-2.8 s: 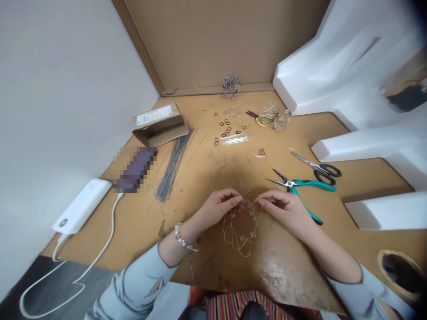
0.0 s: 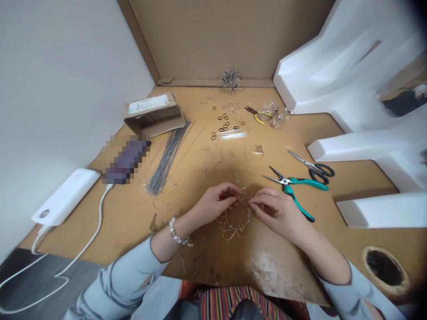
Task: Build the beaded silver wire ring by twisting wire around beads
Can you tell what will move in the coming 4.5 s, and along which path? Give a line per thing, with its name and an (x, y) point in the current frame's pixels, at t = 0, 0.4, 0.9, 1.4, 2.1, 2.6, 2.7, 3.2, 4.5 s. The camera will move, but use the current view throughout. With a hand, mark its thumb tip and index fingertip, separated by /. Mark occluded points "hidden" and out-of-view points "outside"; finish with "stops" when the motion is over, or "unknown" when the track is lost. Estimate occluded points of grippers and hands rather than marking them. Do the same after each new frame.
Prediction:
beaded silver wire ring: (235, 219) (235, 218) (235, 220) (235, 220) (238, 228) (234, 228) (234, 227) (233, 225) (237, 214)
left hand: (240, 200)/(240, 196) (239, 199)/(239, 196) (241, 200)/(240, 197) (240, 199)/(239, 196) (241, 205)/(249, 197) (241, 205)/(244, 206) (237, 201)/(240, 203) (233, 198)/(233, 199) (230, 195)/(234, 195)
right hand: (254, 205)/(248, 206) (251, 205)/(243, 206) (251, 207)/(244, 208) (249, 209)/(243, 212) (247, 205)/(248, 206) (247, 206)/(247, 203) (248, 203)/(247, 196) (247, 217)/(242, 211) (250, 206)/(247, 200)

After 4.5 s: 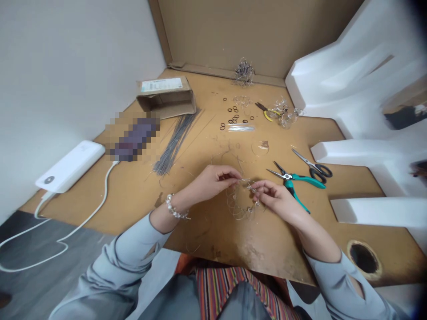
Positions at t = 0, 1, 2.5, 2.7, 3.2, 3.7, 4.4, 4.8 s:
beaded silver wire ring: (242, 200) (243, 201) (246, 203) (246, 205) (245, 206) (244, 204) (253, 178) (252, 181)
left hand: (238, 181)/(241, 182) (237, 182)/(241, 182) (244, 186)/(247, 187) (244, 187)/(248, 189) (243, 185)/(247, 186) (242, 184)/(244, 185) (240, 182)/(248, 179) (241, 177)/(247, 176)
right hand: (254, 193)/(251, 189) (255, 195)/(251, 189) (252, 195)/(252, 192) (252, 197)/(254, 195) (252, 197)/(250, 191) (253, 195)/(249, 184) (267, 181)/(267, 169) (262, 184)/(264, 175)

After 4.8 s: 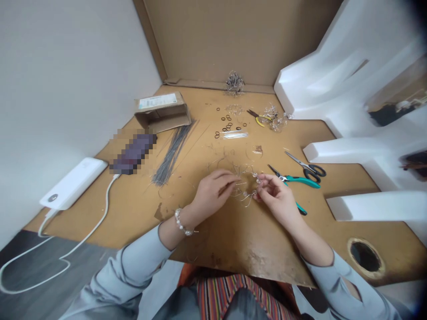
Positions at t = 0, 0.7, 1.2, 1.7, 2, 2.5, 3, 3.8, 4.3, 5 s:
beaded silver wire ring: (246, 185) (241, 186) (242, 187) (242, 186) (242, 185) (242, 185) (242, 191) stops
left hand: (234, 182)/(240, 180) (232, 178)/(233, 176) (231, 177)/(233, 177) (231, 177)/(233, 177) (231, 177)/(233, 177) (232, 178)/(234, 178) (232, 178)/(234, 179) (232, 182)/(236, 182) (238, 202)/(238, 203) (233, 187)/(239, 183)
right hand: (256, 188)/(257, 179) (255, 189)/(255, 181) (254, 189)/(255, 181) (258, 183)/(254, 180) (259, 183)/(255, 178) (256, 187)/(254, 179) (254, 189)/(253, 183) stops

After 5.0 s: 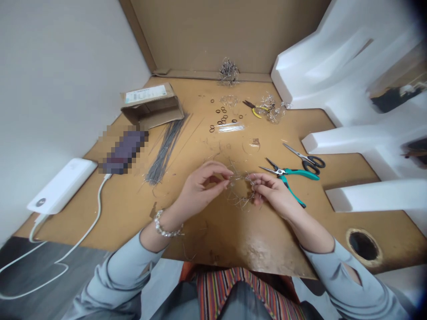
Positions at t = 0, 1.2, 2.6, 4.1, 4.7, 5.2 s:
beaded silver wire ring: (240, 190) (242, 200) (240, 201) (242, 195) (240, 194) (239, 193)
right hand: (252, 187)/(248, 179) (246, 190)/(247, 191) (245, 190)/(250, 193) (251, 184)/(255, 187) (251, 186)/(253, 187) (251, 187)/(252, 185)

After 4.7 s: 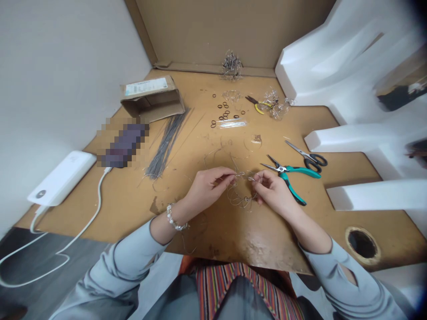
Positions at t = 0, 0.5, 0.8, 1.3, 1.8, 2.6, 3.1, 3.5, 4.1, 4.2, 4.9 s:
left hand: (234, 178)/(238, 178) (232, 175)/(235, 175) (231, 174)/(234, 174) (233, 176)/(236, 177) (233, 186)/(240, 184) (239, 184)/(244, 185) (238, 185)/(243, 183) (239, 187)/(241, 188) (241, 190)/(241, 192) (240, 190)/(241, 192) (234, 179)/(239, 179)
right hand: (252, 183)/(254, 183) (252, 184)/(253, 182) (251, 181)/(255, 181) (250, 180)/(255, 182) (250, 179)/(254, 181) (250, 182)/(248, 183) (250, 187)/(246, 184) (249, 192)/(242, 176) (248, 190)/(244, 176) (249, 191)/(245, 177) (246, 189)/(243, 182)

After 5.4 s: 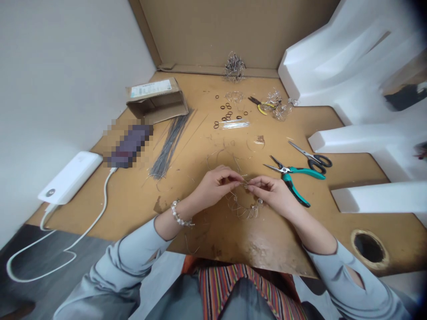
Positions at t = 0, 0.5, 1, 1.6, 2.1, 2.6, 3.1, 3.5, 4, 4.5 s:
beaded silver wire ring: (244, 200) (245, 202) (246, 202) (245, 199) (245, 194) (243, 191) (244, 190) (244, 187) (243, 183) (243, 183)
left hand: (241, 184)/(243, 182) (243, 186)/(245, 185) (243, 186)/(244, 184) (242, 185)/(243, 184) (240, 181)/(240, 179) (239, 176)/(237, 174) (238, 176)/(237, 174) (236, 174)/(235, 172) stops
right hand: (246, 187)/(247, 187) (246, 186)/(249, 190) (247, 187)/(249, 189) (254, 177)/(252, 188) (260, 177)/(258, 186) (257, 187)/(253, 186) (258, 184)/(254, 185) (260, 181)/(256, 182) (262, 180)/(258, 178) (263, 185)/(257, 172)

